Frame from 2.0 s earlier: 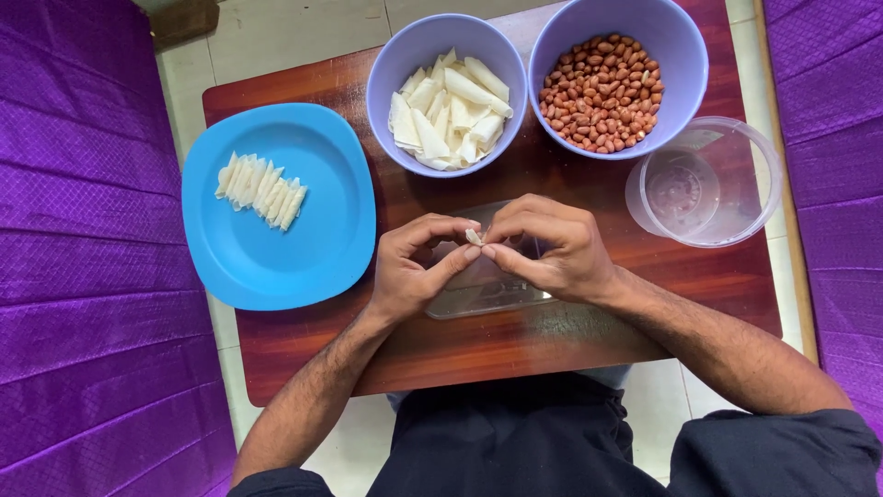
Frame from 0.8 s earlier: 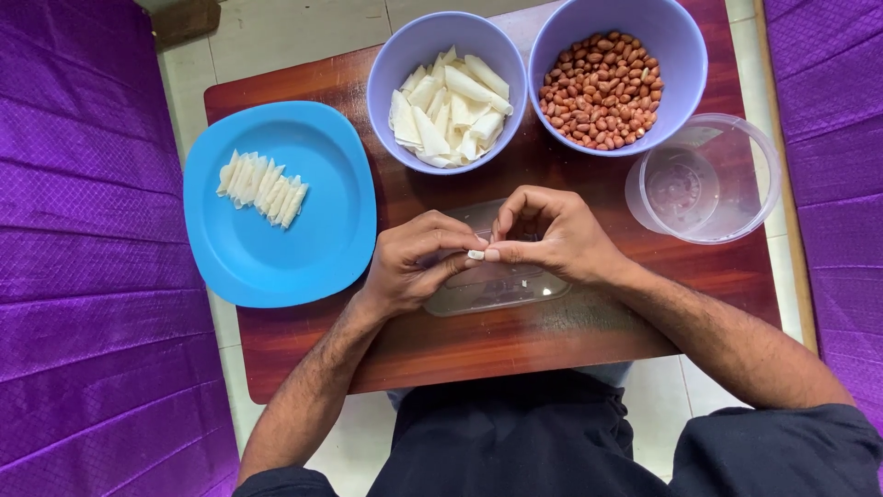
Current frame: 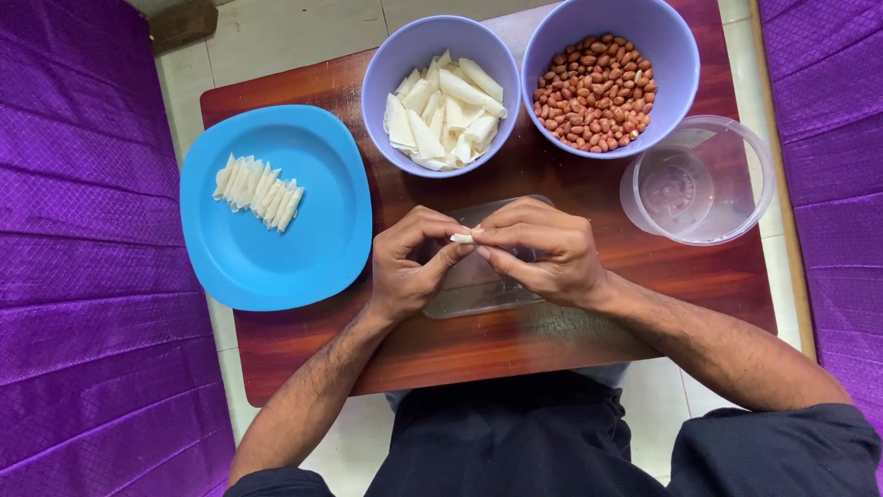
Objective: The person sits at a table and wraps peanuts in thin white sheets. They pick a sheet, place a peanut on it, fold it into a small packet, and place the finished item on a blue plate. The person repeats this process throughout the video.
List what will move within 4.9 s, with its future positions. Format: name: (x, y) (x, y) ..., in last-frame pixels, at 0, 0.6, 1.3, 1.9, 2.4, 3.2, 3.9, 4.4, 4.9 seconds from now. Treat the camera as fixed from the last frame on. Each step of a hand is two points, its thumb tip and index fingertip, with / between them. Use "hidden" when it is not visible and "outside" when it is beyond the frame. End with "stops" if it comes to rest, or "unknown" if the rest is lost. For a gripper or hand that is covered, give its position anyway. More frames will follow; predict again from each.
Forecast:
small rolled white sheet: (462, 239) (465, 244) (472, 237) (476, 236) (479, 235) (485, 241) (421, 266) (320, 259) (319, 232)
left hand: (474, 244)/(469, 235) (476, 249)/(472, 228) (476, 239)/(475, 232) (474, 244)/(471, 239) (479, 246)/(477, 236) (477, 249)/(473, 246) (423, 267)/(419, 265) (324, 261)/(316, 255) (314, 243)/(302, 241)
right hand: (478, 246)/(472, 241) (478, 248)/(475, 242) (481, 239)/(478, 233) (482, 239)/(475, 231) (484, 239)/(480, 234) (477, 250)/(474, 240) (436, 269)/(427, 257) (335, 251)/(343, 247) (329, 218)/(333, 212)

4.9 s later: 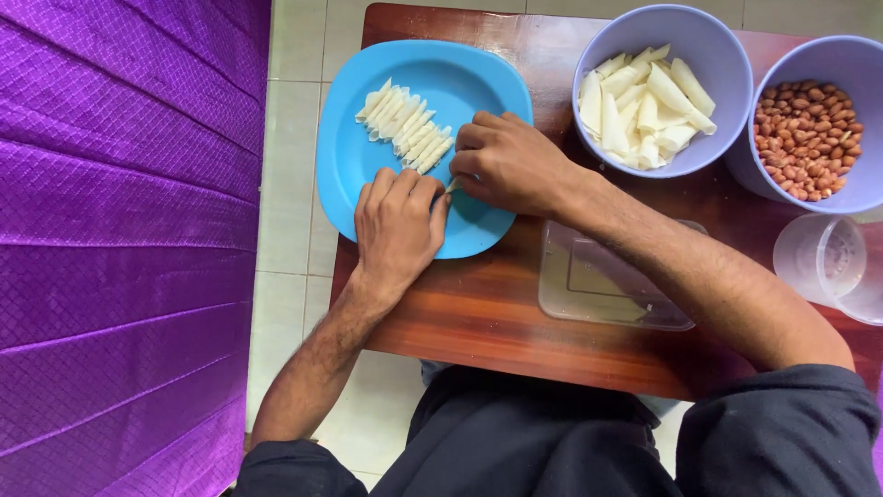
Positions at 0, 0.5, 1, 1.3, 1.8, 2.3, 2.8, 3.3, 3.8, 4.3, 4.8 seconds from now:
small rolled white sheet: (450, 189) (448, 185) (439, 167) (437, 167) (447, 159) stops
clump of thin white sheets: hidden hidden hidden hidden hidden hidden hidden (639, 90) (594, 90) (683, 80) (704, 72)
left hand: (443, 199)/(436, 194) (442, 194)/(437, 194) (434, 181)/(428, 183) (436, 178)/(428, 173) (444, 164)/(436, 164) (446, 165)/(437, 158) (573, 103)/(608, 101) (617, 92)/(592, 100) (571, 75)/(581, 68) (712, 133)/(720, 19) (691, 83)/(704, 42)
right hand: (462, 178)/(468, 174) (462, 178)/(469, 176) (451, 159)/(466, 159) (450, 152)/(464, 152) (478, 138)/(496, 148) (683, 134)/(665, 100) (648, 104)/(640, 105) (706, 83)/(696, 91) (621, 134)/(612, 126) (715, 92)/(699, 53) (691, 93)/(686, 71)

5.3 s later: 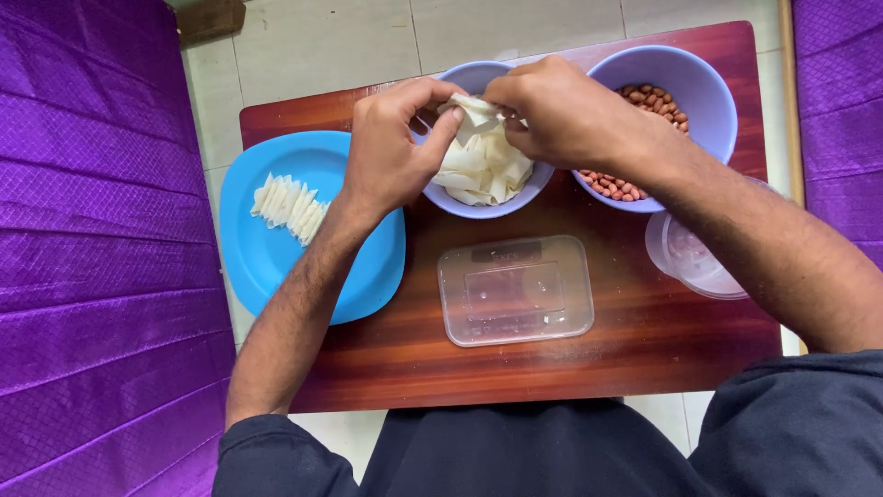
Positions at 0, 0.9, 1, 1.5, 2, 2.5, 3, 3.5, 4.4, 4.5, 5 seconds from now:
left hand: (456, 111)/(466, 105) (447, 135)/(433, 136) (440, 138)/(428, 139) (425, 123)/(419, 125) (464, 146)/(472, 129) (458, 170)/(451, 172) (447, 162)/(452, 161) (439, 137)/(461, 137) (453, 165)/(454, 163) (442, 165)/(451, 162) (427, 135)/(457, 130)
right hand: (521, 123)/(515, 125) (511, 95)/(509, 101) (506, 89)/(511, 91) (492, 128)/(499, 118) (543, 136)/(533, 156) (486, 120)/(490, 129) (492, 122)/(490, 137) (521, 106)/(538, 114) (496, 124)/(499, 133) (492, 125)/(493, 139) (500, 128)/(514, 124)

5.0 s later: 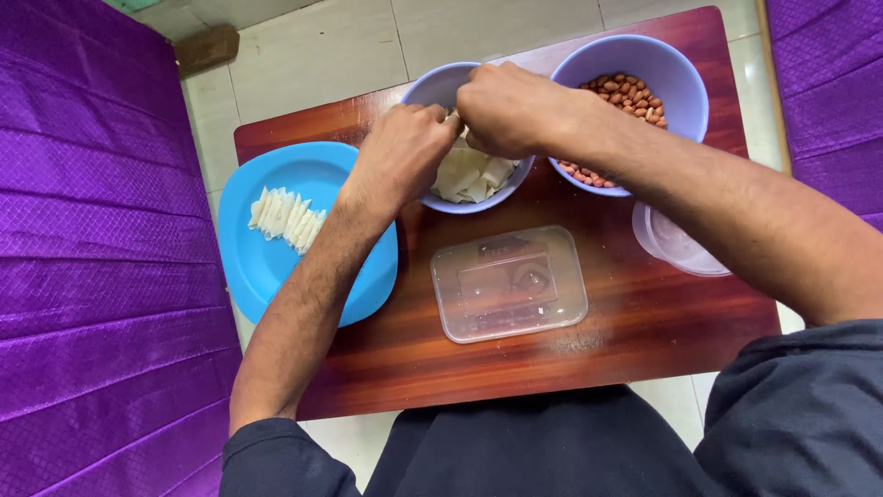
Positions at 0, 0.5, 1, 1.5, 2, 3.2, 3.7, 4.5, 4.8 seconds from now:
left hand: (412, 143)/(441, 136) (404, 137)/(412, 144) (413, 153)/(450, 104) (411, 163)/(447, 144) (419, 137)/(424, 141) (432, 134)/(453, 122) (406, 123)/(420, 118) (387, 144)/(396, 139) (384, 149)/(391, 141)
right hand: (481, 130)/(494, 126) (544, 106)/(556, 128) (491, 160)/(467, 137) (485, 170)/(457, 161) (502, 140)/(497, 150) (495, 123)/(501, 131) (498, 127)/(481, 147) (441, 138)/(448, 147) (442, 142)/(428, 142)

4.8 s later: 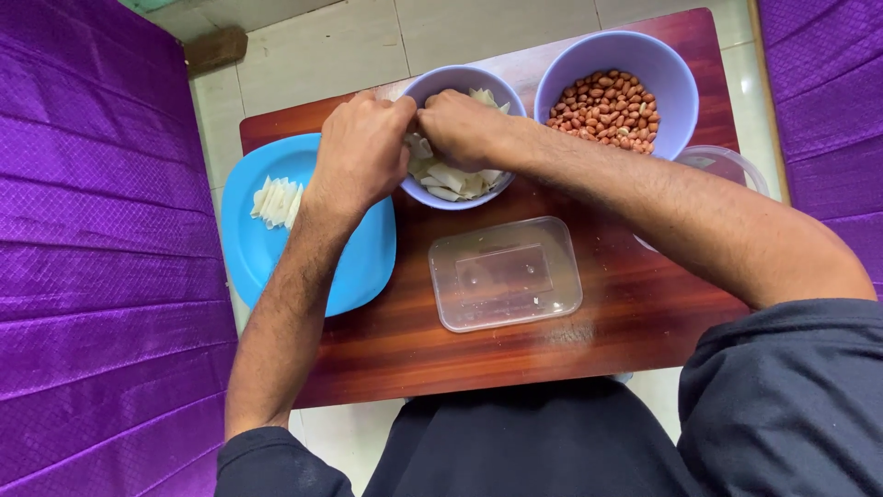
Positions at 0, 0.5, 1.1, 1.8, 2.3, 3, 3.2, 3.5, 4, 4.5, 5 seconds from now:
left hand: (384, 143)/(390, 134) (464, 166)/(461, 157) (414, 129)/(414, 132) (410, 162)/(416, 167) (446, 149)/(441, 156) (435, 127)/(423, 137) (425, 135)/(434, 139) (455, 124)/(451, 113) (504, 139)/(471, 119) (439, 143)/(451, 145) (421, 117)/(436, 95)
right hand: (440, 139)/(427, 139) (607, 110)/(622, 114) (489, 126)/(473, 130) (491, 120)/(490, 116) (505, 100)/(490, 112) (481, 127)/(482, 138) (486, 144)/(464, 152) (496, 124)/(469, 138) (553, 126)/(542, 139) (521, 127)/(485, 139) (476, 127)/(472, 132)

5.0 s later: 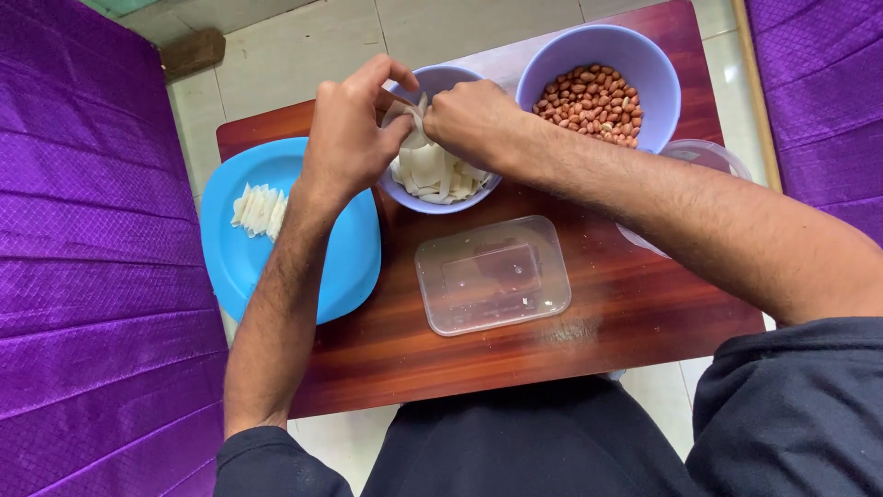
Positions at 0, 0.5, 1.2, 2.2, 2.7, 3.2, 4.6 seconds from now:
thin white square sheet: hidden (418, 137) (465, 102) (489, 268) (502, 267) (504, 284) (493, 296)
left hand: (398, 120)/(411, 97) (397, 138)/(414, 84) (439, 162)/(436, 138) (469, 261)/(476, 266) (496, 294)/(494, 283) (489, 289)/(490, 291) (487, 298)/(482, 300)
right hand: (459, 126)/(455, 130) (440, 159)/(440, 116) (479, 91)/(486, 108) (513, 275)/(523, 275) (517, 286)/(507, 270) (513, 308)/(511, 302) (494, 307)/(494, 301)

